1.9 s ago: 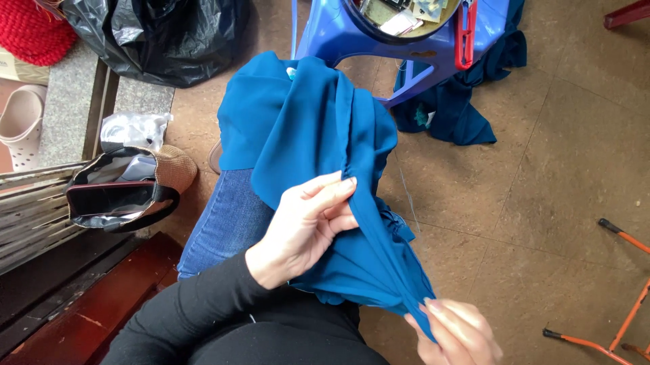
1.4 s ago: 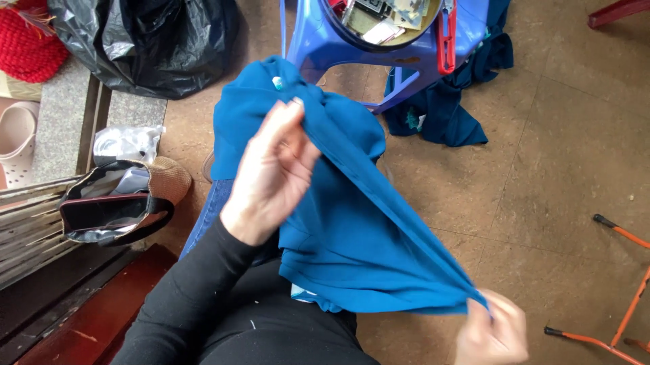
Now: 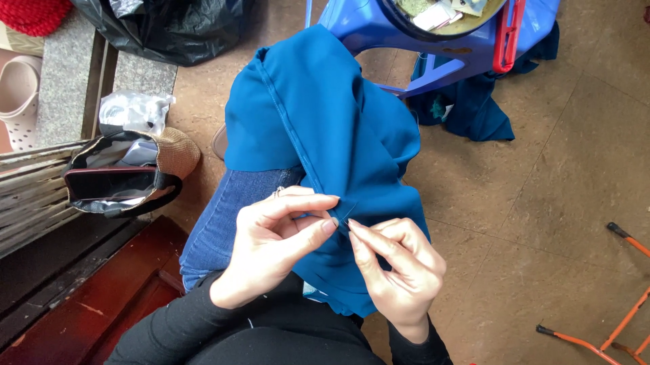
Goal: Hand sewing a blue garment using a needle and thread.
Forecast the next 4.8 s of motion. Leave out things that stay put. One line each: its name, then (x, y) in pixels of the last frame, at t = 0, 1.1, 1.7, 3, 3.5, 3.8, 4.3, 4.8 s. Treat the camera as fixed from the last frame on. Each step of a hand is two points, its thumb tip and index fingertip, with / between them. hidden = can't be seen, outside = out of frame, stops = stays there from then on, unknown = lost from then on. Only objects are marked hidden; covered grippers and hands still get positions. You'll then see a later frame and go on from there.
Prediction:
sewing needle with thread: (345, 222) (336, 234) (340, 231) (336, 235) (335, 242) (335, 245) (335, 236) (332, 245)
left hand: (332, 229)/(333, 201) (331, 238)/(330, 211) (331, 235)/(331, 201) (328, 237)/(328, 203) (330, 244)/(330, 206) (330, 247)/(331, 208) (326, 238)/(324, 204) (325, 245)/(324, 206)
right hand: (353, 233)/(354, 222) (339, 243)/(345, 237) (346, 239)/(350, 233) (343, 249)/(346, 238) (339, 253)/(346, 245) (338, 252)/(345, 247) (341, 249)/(348, 244) (337, 253)/(342, 245)

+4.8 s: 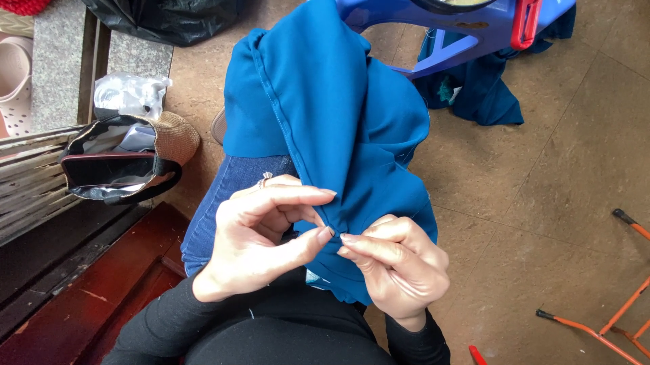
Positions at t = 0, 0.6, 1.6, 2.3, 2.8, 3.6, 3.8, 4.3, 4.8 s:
sewing needle with thread: (337, 236) (339, 239) (333, 233) (335, 243) (327, 221) (330, 233) (329, 235) (327, 228) (325, 221)
left hand: (330, 237)/(329, 195) (334, 241)/(332, 194) (327, 234)/(327, 195) (331, 245)/(333, 200) (331, 230)/(325, 202) (325, 235)/(325, 198) (326, 236)/(327, 202) (326, 232)/(324, 192) (317, 223)/(316, 189)
right hand: (343, 244)/(348, 237) (335, 247)/(349, 239) (337, 244)/(343, 234) (335, 249)/(342, 246) (343, 242)/(344, 231) (328, 249)/(339, 239) (327, 249)/(338, 242) (332, 231)/(334, 223) (338, 232)/(335, 226)

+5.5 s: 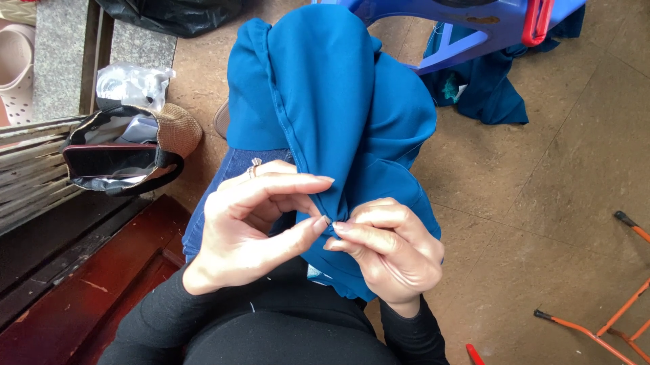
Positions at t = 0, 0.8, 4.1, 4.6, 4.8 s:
blue garment: (338, 144) (335, 145) (329, 157) (336, 173) (344, 168)
left hand: (327, 226)/(327, 183) (326, 225)/(332, 183) (216, 146)/(233, 140) (352, 245)/(359, 234) (336, 209)/(354, 195)
right hand: (328, 237)/(340, 229) (322, 224)/(337, 222) outside (381, 339)/(388, 328) (439, 351)/(441, 342)

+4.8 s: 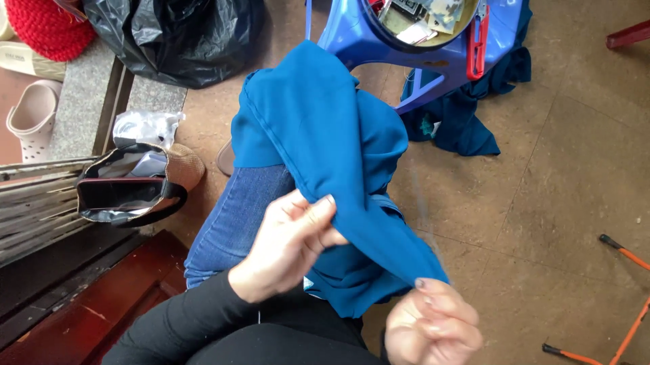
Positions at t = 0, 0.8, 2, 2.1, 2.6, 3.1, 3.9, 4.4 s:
blue garment: (335, 172) (310, 149) (310, 150) (311, 150) stops
sewing needle with thread: hidden (309, 208) (308, 223) (308, 224) (312, 228) (306, 217) (304, 219) (304, 223)
left hand: (330, 204)/(344, 195) (297, 207)/(297, 183) (305, 226)/(303, 190) (305, 227)/(302, 193) (306, 230)/(298, 188) (302, 211)/(294, 194) (300, 226)/(292, 195) (300, 230)/(293, 193)
right hand: (428, 329)/(431, 326) (318, 212)/(317, 207) (315, 233)/(317, 223) (313, 234)/(317, 224) (311, 231)/(321, 227) (315, 229)/(316, 219) (318, 230)/(311, 224) (312, 232)/(310, 226)

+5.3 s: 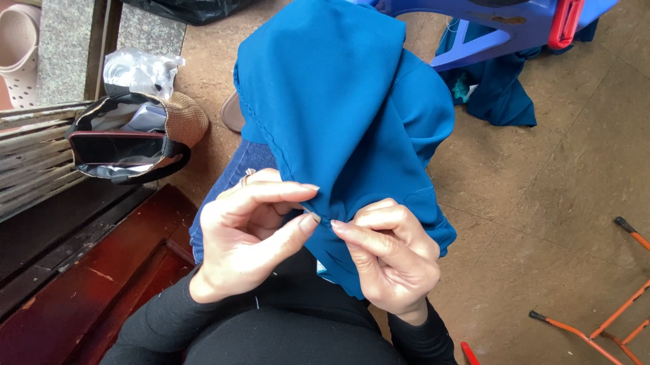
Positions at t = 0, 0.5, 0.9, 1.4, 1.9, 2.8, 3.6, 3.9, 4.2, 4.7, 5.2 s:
blue garment: (349, 140) (345, 138) (345, 139) (348, 139) (345, 137) (340, 140) (342, 137) (341, 137) stops
sewing needle with thread: (325, 220) (324, 227) (322, 230) (323, 224) (324, 218) (320, 224) (316, 207) (315, 201) (314, 204) (314, 210) (315, 212)
left hand: (315, 220)/(309, 189) (316, 231)/(309, 186) (317, 235)/(308, 193) (322, 226)/(310, 186) (316, 213)/(308, 185) (318, 226)/(311, 186) (316, 212)/(307, 176) (306, 200)/(300, 176) (306, 205)/(298, 172) (310, 213)/(300, 172) (308, 217)/(296, 177)
right hand: (345, 234)/(338, 227) (341, 237)/(334, 232) (335, 239)/(332, 234) (338, 231)/(333, 222) (347, 228)/(337, 224) (333, 232)/(330, 225) (333, 212)/(327, 204) (335, 212)/(329, 205) (334, 216)/(327, 206) (334, 217)/(327, 210) (327, 218)/(327, 211)

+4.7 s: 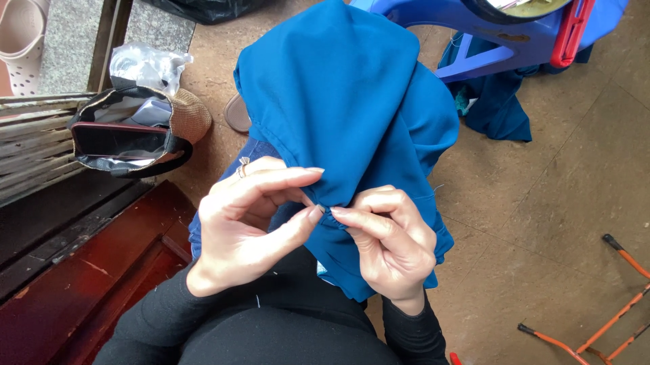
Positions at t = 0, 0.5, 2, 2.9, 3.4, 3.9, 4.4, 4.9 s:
blue garment: (350, 140) (353, 142) (390, 157) (374, 172) (376, 173) (379, 165) (394, 164) (377, 170)
sewing needle with thread: (326, 209) (326, 211) (564, 191) hidden hidden hidden hidden (490, 326)
left hand: (322, 212)/(315, 171) (320, 215)/(311, 176) (384, 224)/(382, 223) (337, 217)/(331, 233) (334, 219)/(328, 233) (361, 185)/(355, 187) (338, 51)/(343, 123) outside/(263, 42)
right hand: (345, 216)/(339, 209) (338, 217)/(339, 211) (574, 191)/(563, 189) unknown

